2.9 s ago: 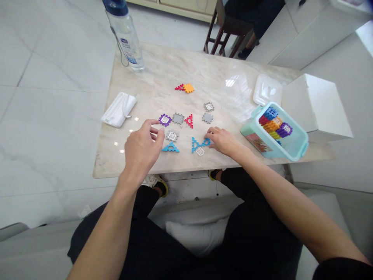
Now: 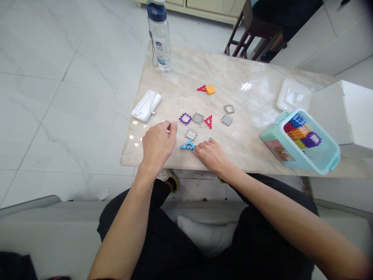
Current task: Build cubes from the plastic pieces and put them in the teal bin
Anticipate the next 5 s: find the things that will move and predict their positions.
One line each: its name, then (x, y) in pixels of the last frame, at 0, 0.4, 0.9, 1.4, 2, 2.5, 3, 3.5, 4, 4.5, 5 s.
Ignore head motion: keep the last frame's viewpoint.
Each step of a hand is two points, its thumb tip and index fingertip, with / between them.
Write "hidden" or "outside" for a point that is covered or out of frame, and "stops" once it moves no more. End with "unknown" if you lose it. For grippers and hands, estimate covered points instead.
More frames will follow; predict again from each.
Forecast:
blue triangle piece: (210, 140) (210, 140) (212, 145) (213, 142) (199, 132) (195, 134) (195, 141) (190, 144) stops
left hand: (177, 123)/(175, 133) (177, 121)/(176, 131) (179, 125)/(176, 130) (182, 130)/(181, 129) (201, 133)/(195, 130) (196, 132)/(188, 132) (177, 121)/(175, 122) (174, 123)/(174, 122) (173, 123)/(173, 122) stops
right hand: (197, 151)/(198, 153) (197, 151)/(197, 153) (212, 146)/(218, 140) (212, 150)/(214, 141) (201, 144)/(202, 136) (200, 139)/(200, 137) (200, 145)/(203, 147) (196, 149)/(199, 153) (193, 153)/(199, 151) (192, 150)/(197, 148) (195, 150)/(198, 150)

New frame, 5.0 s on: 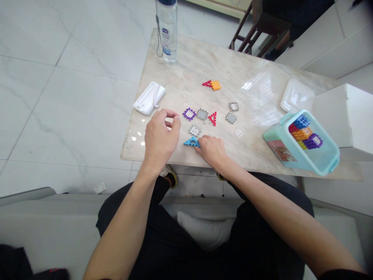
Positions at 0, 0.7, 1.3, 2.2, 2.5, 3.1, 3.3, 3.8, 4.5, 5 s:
blue triangle piece: hidden (194, 137) (195, 140) (204, 138) (218, 131) (218, 132) (217, 131) (217, 127) (222, 135) (222, 145)
blue triangle piece: (193, 142) (194, 137) (194, 139) (203, 136) (216, 130) (216, 131) (215, 130) (214, 127) (219, 135) (218, 145)
blue triangle piece: hidden (193, 139) (193, 140) (202, 140) (214, 133) (214, 134) (214, 133) (213, 129) (217, 138) (215, 148)
left hand: (177, 119)/(179, 118) (180, 118)/(180, 119) (184, 119)/(184, 120) (199, 126)/(198, 130) (215, 140)/(214, 126) (221, 142)/(214, 127) (220, 138)/(215, 127) (218, 130)/(211, 124) (220, 127)/(219, 129) (226, 142)/(225, 139)
right hand: (198, 146)/(201, 147) (202, 141)/(204, 143) (200, 144)/(203, 146) (211, 140)/(211, 140) (221, 137)/(222, 137) (222, 137)/(219, 137) (219, 137)/(218, 138) (218, 134)/(217, 126) (219, 138)/(215, 125) (218, 145)/(212, 132)

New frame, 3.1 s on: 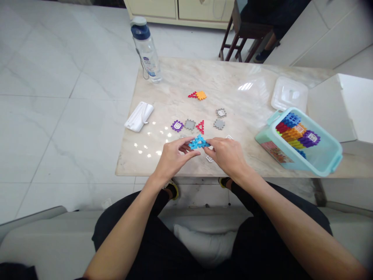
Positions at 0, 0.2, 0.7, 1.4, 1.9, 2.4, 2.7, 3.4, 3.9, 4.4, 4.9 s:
blue triangle piece: (198, 143) (197, 142) (195, 139) (195, 148) (192, 158) (192, 158) (196, 150) (192, 144) (250, 118) (351, 129) (251, 137)
blue triangle piece: (199, 142) (198, 141) (195, 138) (196, 146) (193, 157) (193, 156) (196, 149) (192, 143) (251, 118) (352, 128) (252, 136)
blue triangle piece: (198, 145) (197, 143) (194, 140) (194, 150) (190, 161) (191, 160) (195, 151) (191, 145) (248, 120) (348, 129) (251, 139)
left hand: (201, 152)/(196, 137) (199, 149)/(196, 138) (195, 142)/(192, 136) (192, 140)/(197, 140) (198, 154)/(202, 150) (199, 154)/(202, 154) (198, 145)/(200, 142) (197, 145)/(191, 143) (207, 124)/(202, 127) (217, 125)/(212, 127) (258, 141)/(243, 134)
right hand: (206, 147)/(206, 146) (204, 146)/(205, 147) (200, 144)/(200, 136) (197, 150)/(191, 138) (195, 157)/(184, 146) (195, 156)/(186, 146) (197, 151)/(191, 142) (194, 147)/(193, 137) (250, 122)/(254, 112) (335, 127)/(338, 133) (257, 141)/(260, 134)

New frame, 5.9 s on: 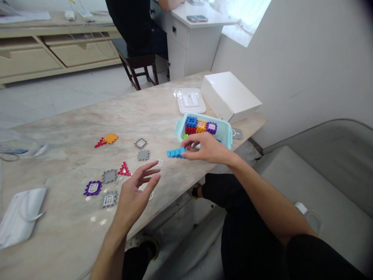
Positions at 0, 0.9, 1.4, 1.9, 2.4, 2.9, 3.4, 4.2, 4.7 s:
blue triangle piece: (176, 153) (199, 135) (199, 137) hidden hidden hidden hidden hidden hidden
blue triangle piece: (176, 152) (199, 135) (199, 136) hidden hidden hidden hidden hidden hidden
blue triangle piece: (176, 155) (199, 136) (199, 138) hidden hidden hidden hidden hidden hidden
solid gray square piece: (144, 155) (144, 155) (144, 155) (144, 155) (144, 155) (144, 164) (78, 208) (7, 247) (54, 231)
gray square piece with white grid: (110, 199) (110, 199) (110, 199) (110, 199) (110, 199) (110, 199) (113, 203) (117, 208) (119, 213)
left hand: (161, 174)/(156, 163) (143, 172)/(140, 166) (145, 173)/(142, 167) (121, 178)/(122, 174) (72, 214)/(81, 205) (30, 236)/(48, 221) (75, 217)/(84, 210) (26, 237)/(26, 230) (68, 224)/(72, 210)
right hand: (183, 156)/(182, 151) (200, 137)/(201, 135) (199, 139)/(201, 137) (192, 127)/(194, 129) (149, 158)/(149, 154) (146, 168)/(144, 158) (88, 218)/(80, 202) (123, 211)/(117, 203) (123, 206)/(112, 192)

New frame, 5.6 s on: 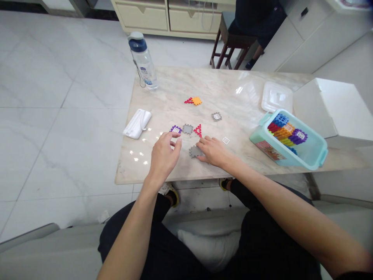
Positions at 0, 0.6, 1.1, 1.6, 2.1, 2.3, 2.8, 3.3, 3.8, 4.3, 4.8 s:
solid gray square piece: (188, 129) (188, 129) (188, 129) (188, 129) (185, 132) (187, 130) (178, 135) (192, 145) (197, 152) stops
left hand: (181, 140)/(182, 137) (178, 139)/(180, 137) (181, 140)/(182, 137) (175, 138)/(178, 136) (169, 139)/(171, 136) (169, 139)/(171, 136) (180, 136)/(176, 144) (193, 144)/(188, 151) (175, 133)/(176, 136) (178, 136)/(178, 138) (178, 136)/(178, 138)
right hand: (198, 157)/(199, 149) (198, 158)/(197, 149) (198, 158)/(196, 148) (195, 158)/(194, 145) (186, 138)/(186, 133) (188, 133)/(189, 135) (184, 135)/(184, 139) (194, 152)/(192, 139) (200, 158)/(199, 148) stops

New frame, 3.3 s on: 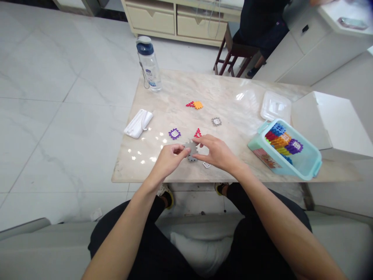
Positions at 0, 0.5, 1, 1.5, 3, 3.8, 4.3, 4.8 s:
solid gray square piece: (191, 148) (195, 155) stops
gray square piece with white grid: (216, 121) (216, 121) (216, 121) (216, 121) (216, 121) (210, 125) (206, 138) (190, 144)
left hand: (192, 147)/(187, 154) (175, 135)/(175, 138) (178, 138)/(178, 140) (178, 139)/(178, 141) (177, 140)/(177, 141) (171, 136)/(171, 137) (177, 138)/(176, 139) (186, 139)/(183, 142)
right hand: (193, 155)/(191, 142) (198, 161)/(198, 151) (197, 161)/(197, 152) (197, 161)/(196, 152) (196, 162)/(196, 152) (209, 130)/(210, 129) (207, 143)/(208, 138) (196, 143)/(190, 144)

